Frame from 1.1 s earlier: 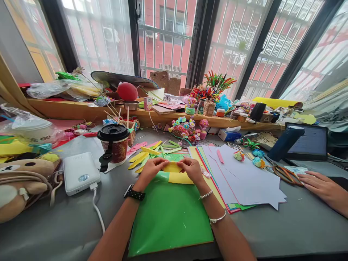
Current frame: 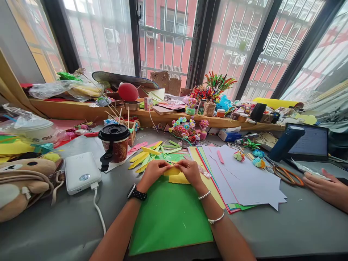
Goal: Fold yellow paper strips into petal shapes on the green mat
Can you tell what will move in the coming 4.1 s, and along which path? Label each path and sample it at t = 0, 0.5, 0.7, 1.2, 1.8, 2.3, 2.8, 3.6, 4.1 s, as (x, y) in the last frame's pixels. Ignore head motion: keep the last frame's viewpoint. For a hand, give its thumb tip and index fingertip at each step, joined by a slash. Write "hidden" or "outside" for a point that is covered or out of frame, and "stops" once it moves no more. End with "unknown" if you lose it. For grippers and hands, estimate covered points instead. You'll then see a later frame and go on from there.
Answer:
folded yellow paper strip: (172, 169) (167, 155) (169, 156) (171, 164) stops
left hand: (172, 166)/(172, 168) (168, 158)/(166, 158) (171, 160)/(170, 160) (167, 162)/(167, 162) (168, 163)/(170, 160) (169, 162)/(170, 163) (171, 164)/(172, 162) (171, 164)/(171, 162) (170, 163)/(168, 159)
right hand: (175, 165)/(174, 167) (169, 170)/(169, 170) (173, 164)/(172, 169) (176, 164)/(174, 167) (178, 163)/(174, 160) (177, 163)/(173, 160) (176, 163)/(174, 164) stops

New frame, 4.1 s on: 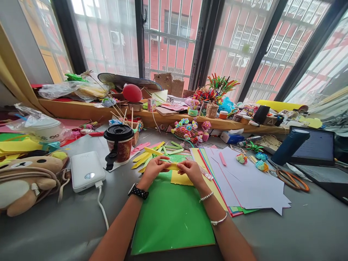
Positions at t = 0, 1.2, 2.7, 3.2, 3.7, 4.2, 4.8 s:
left hand: (173, 164)/(171, 160) (174, 165)/(168, 156) (178, 169)/(172, 160) (174, 164)/(167, 156) (175, 165)/(168, 156) (176, 166)/(170, 158) (177, 168)/(171, 159)
right hand: (177, 164)/(177, 167) (175, 168)/(172, 174) (176, 163)/(177, 168) (175, 168)/(174, 173) (173, 172)/(173, 174) (175, 168)/(176, 172) (176, 166)/(178, 168)

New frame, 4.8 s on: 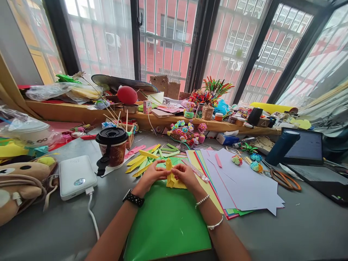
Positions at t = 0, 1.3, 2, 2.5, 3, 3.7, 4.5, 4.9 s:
left hand: (172, 171)/(167, 162) (171, 170)/(165, 162) (171, 169)/(165, 162) (172, 171)/(166, 163) (169, 166)/(161, 161) (169, 167)/(161, 163) (173, 172)/(168, 165) (177, 176)/(172, 168)
right hand: (172, 170)/(173, 171) (169, 174)/(169, 179) (173, 169)/(174, 171) (171, 170)/(174, 172) (172, 170)/(169, 175) (170, 172)/(169, 176) (173, 167)/(174, 170) (174, 166)/(175, 171)

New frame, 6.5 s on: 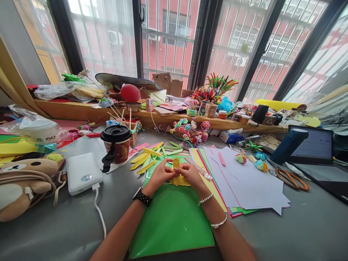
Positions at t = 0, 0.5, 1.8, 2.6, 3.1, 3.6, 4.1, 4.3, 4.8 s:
folded yellow paper strip: (176, 170) (176, 168) (168, 163) stops
left hand: (180, 173)/(175, 163) (181, 173)/(175, 163) (174, 165)/(166, 160) (174, 164)/(166, 158) (173, 162)/(167, 158) (173, 164)/(171, 160) (173, 164)/(168, 158) stops
right hand: (175, 169)/(178, 173) (175, 167)/(177, 173) (174, 168)/(174, 170) (174, 167)/(173, 169) (174, 167)/(173, 167) (175, 166)/(176, 169) (173, 168)/(175, 168) (174, 167)/(175, 168) (177, 164)/(176, 164)

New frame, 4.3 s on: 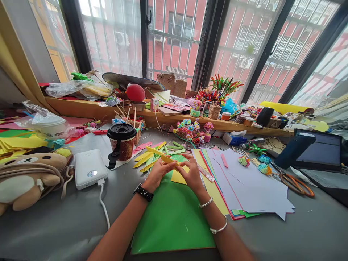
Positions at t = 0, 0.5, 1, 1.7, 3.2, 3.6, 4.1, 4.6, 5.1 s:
folded yellow paper strip: (170, 161) (171, 161) (178, 165) (176, 164) (180, 167) (180, 166) (173, 172) (174, 173) (175, 175)
left hand: (176, 162)/(172, 157) (175, 162)/(171, 157) (174, 162)/(170, 154) (177, 166)/(177, 161) (178, 167)/(181, 165) (178, 167)/(181, 164) (178, 165)/(178, 169) stops
right hand: (177, 166)/(178, 167) (180, 163)/(179, 164) (183, 161)/(181, 161) (182, 164)/(181, 162) (180, 163)/(179, 165) (181, 162)/(179, 165) (181, 163)/(179, 165) (180, 164)/(178, 165) (178, 165)/(178, 167)

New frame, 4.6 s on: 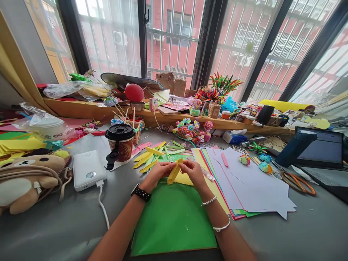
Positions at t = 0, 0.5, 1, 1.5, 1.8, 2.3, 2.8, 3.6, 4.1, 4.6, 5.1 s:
folded yellow paper strip: (174, 173) (175, 175) (173, 176) (173, 176) (173, 176) (173, 177) (173, 176) (177, 168) stops

